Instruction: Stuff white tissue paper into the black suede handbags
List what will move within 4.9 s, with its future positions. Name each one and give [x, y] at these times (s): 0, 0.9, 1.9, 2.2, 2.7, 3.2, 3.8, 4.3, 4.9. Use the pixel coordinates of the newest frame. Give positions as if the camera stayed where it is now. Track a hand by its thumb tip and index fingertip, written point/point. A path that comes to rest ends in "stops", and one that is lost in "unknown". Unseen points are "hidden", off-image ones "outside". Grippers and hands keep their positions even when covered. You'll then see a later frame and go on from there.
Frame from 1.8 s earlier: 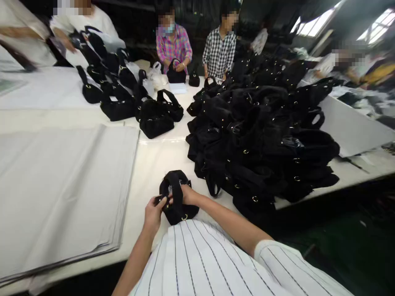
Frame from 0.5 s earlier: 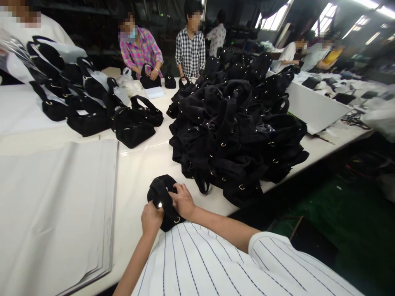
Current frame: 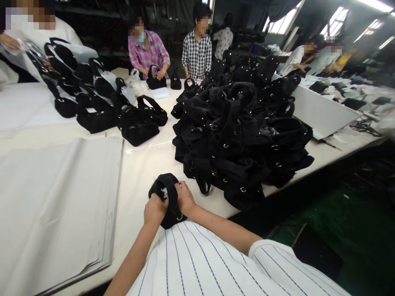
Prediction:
black suede handbag with gold rings: [167, 200] [164, 200] [166, 197] [161, 200] [161, 199] [157, 202] [158, 201] [153, 204] [154, 201]
left hand: [167, 198]/[159, 198] [161, 200]/[157, 195] [160, 198]/[160, 190] [159, 197]/[159, 192] [160, 196]/[157, 194] [138, 193]/[145, 193] [155, 199]/[152, 200] [152, 203]/[150, 202] [154, 202]/[150, 203]

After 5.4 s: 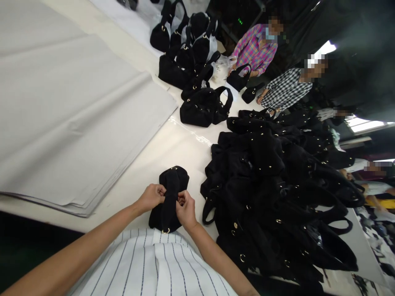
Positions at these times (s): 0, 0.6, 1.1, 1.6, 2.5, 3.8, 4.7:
black suede handbag with gold rings: [170, 200] [175, 197] [177, 193] [181, 193] [181, 199] [163, 200] [179, 196]
right hand: [173, 200]/[178, 199] [180, 197]/[183, 196] [181, 198]/[184, 196] [184, 197]/[187, 196] [189, 184]/[184, 167] [197, 207]/[194, 192] [209, 191]/[203, 183]

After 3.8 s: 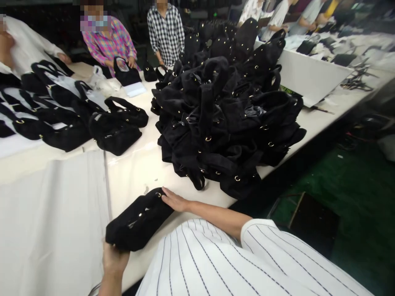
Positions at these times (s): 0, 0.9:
black suede handbag with gold rings: [139, 220] [153, 204]
left hand: [115, 228]/[123, 222] [103, 225]/[126, 212]
right hand: [160, 197]/[162, 188] [173, 174]/[169, 174]

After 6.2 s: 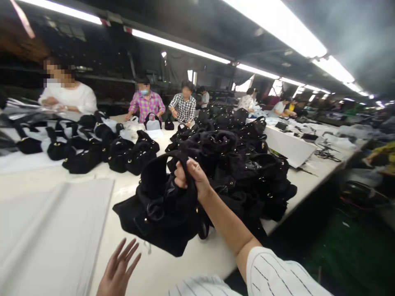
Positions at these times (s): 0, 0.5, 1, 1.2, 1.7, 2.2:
black suede handbag with gold rings: [162, 210] [142, 273] [147, 273] [135, 280] [152, 272] [162, 257]
right hand: [187, 164]/[177, 168] [146, 263]/[143, 278] [151, 256]/[153, 243] [162, 257]/[159, 252] [175, 261]/[174, 253] [187, 239]/[179, 227]

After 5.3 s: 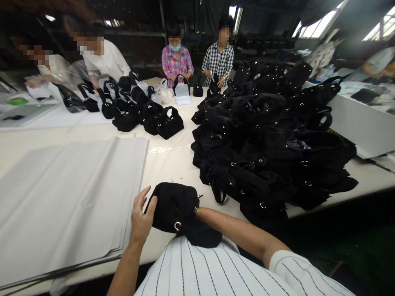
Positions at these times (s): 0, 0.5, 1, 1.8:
black suede handbag with gold rings: [180, 211] [172, 213] [176, 217] [183, 216]
left hand: [155, 196]/[155, 188] [172, 209]/[173, 192] [162, 221]/[170, 208] [176, 207]/[175, 208]

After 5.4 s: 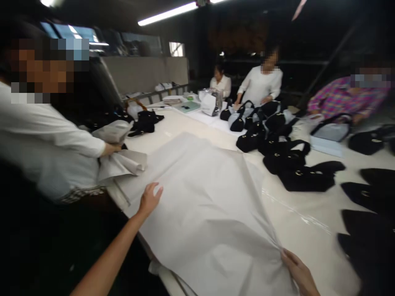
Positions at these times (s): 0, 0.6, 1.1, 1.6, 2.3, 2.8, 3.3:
white tissue paper sheet: [210, 214] [212, 204] [234, 213] outside hidden hidden hidden
left hand: [162, 187]/[161, 183] [188, 173]/[186, 172] [230, 207]/[236, 204] outside/[300, 229] unknown
right hand: [284, 249]/[281, 250] [260, 222]/[255, 224] [232, 190]/[227, 196] [335, 237]/[319, 221] unknown

